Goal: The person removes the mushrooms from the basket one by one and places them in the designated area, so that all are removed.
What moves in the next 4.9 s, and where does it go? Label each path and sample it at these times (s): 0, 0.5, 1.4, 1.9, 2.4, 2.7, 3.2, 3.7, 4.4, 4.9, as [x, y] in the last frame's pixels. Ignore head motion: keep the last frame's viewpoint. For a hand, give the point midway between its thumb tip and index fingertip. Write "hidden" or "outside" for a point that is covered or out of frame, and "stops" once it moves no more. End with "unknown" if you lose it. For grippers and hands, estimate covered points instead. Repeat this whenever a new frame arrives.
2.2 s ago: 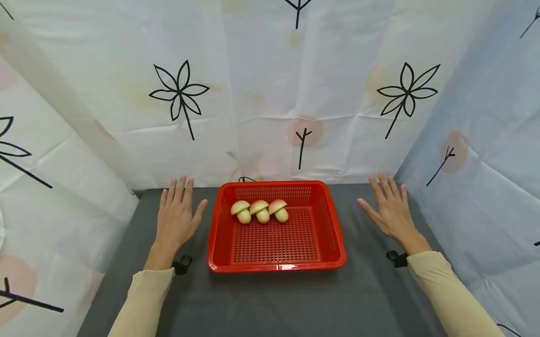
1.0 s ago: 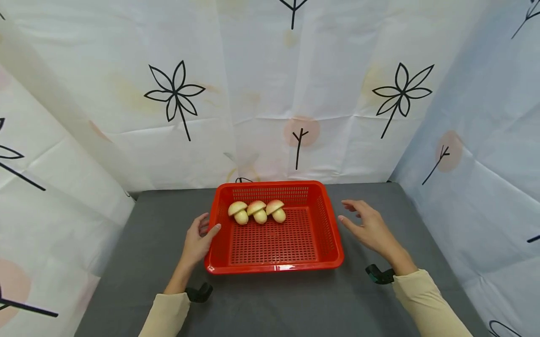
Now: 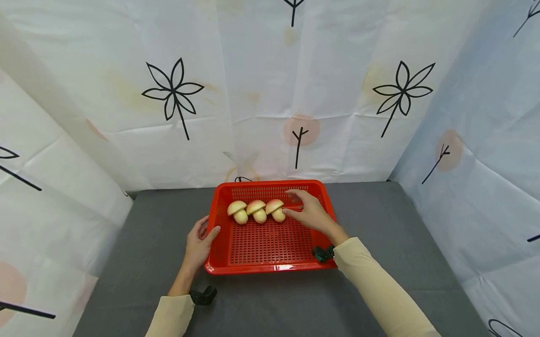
toy mushroom: [275, 209] [275, 209] [274, 214] [276, 213] [290, 201] [308, 192] [340, 190] [354, 205] stops
right hand: [284, 202] [273, 207] [273, 217] [273, 216] [287, 203] [305, 194] [339, 191] [353, 205] stops

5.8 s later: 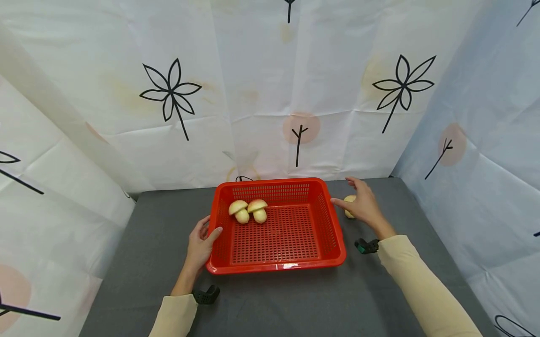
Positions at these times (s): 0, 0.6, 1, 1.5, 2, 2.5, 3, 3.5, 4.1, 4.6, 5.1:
toy mushroom: [258, 210] [258, 210] [258, 210] [258, 210] [258, 209] [258, 213] [259, 216] [261, 213] [273, 205] [290, 202] [312, 200]
right hand: [339, 189] [294, 189] [273, 200] [258, 206] [254, 209] [253, 215] [255, 217] [256, 216] [268, 207] [285, 205] [307, 202]

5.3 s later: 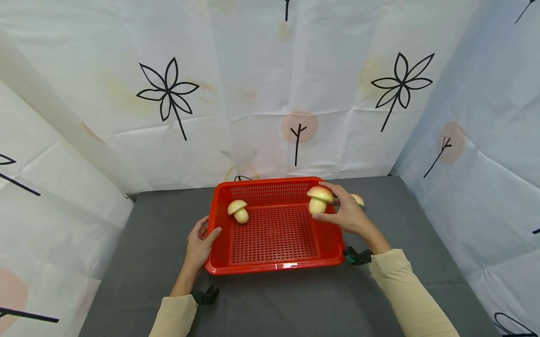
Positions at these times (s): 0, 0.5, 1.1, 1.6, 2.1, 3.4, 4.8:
toy mushroom: [319, 199] [339, 196] [353, 195] [366, 194] [374, 198] [374, 206] [374, 206]
right hand: [315, 200] [336, 197] [351, 195] [363, 194] [372, 197] [372, 205] [376, 204]

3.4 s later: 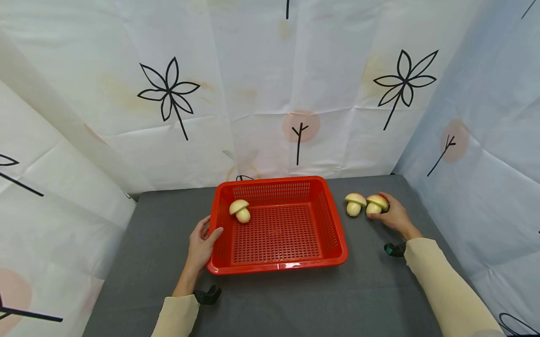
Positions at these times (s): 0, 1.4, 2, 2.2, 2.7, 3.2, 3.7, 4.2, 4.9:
right hand: [375, 205] [378, 204] [374, 199] [369, 196] [352, 193] [327, 193] [300, 195] [278, 200] [255, 206]

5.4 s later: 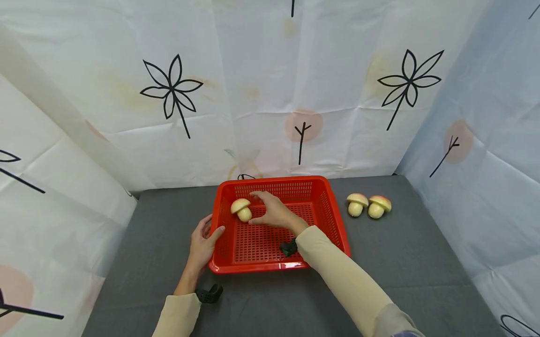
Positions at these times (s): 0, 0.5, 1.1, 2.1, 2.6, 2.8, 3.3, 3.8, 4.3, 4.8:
toy mushroom: [241, 209] [241, 209] [241, 209] [240, 218] [243, 211] [244, 209] [249, 207] [264, 203] [281, 201] [304, 195]
right hand: [247, 209] [243, 211] [235, 211] [235, 222] [238, 214] [239, 211] [244, 210] [258, 206] [277, 204] [300, 198]

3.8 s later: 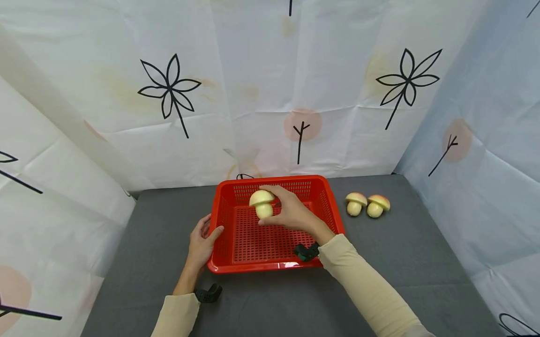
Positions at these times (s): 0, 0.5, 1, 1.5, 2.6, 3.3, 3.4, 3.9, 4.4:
toy mushroom: [262, 203] [280, 201] [303, 195] [328, 191] [368, 185] [392, 190] [395, 192] [402, 201] [399, 206]
right hand: [257, 206] [275, 204] [299, 197] [326, 192] [368, 186] [391, 189] [394, 190] [401, 200] [400, 207]

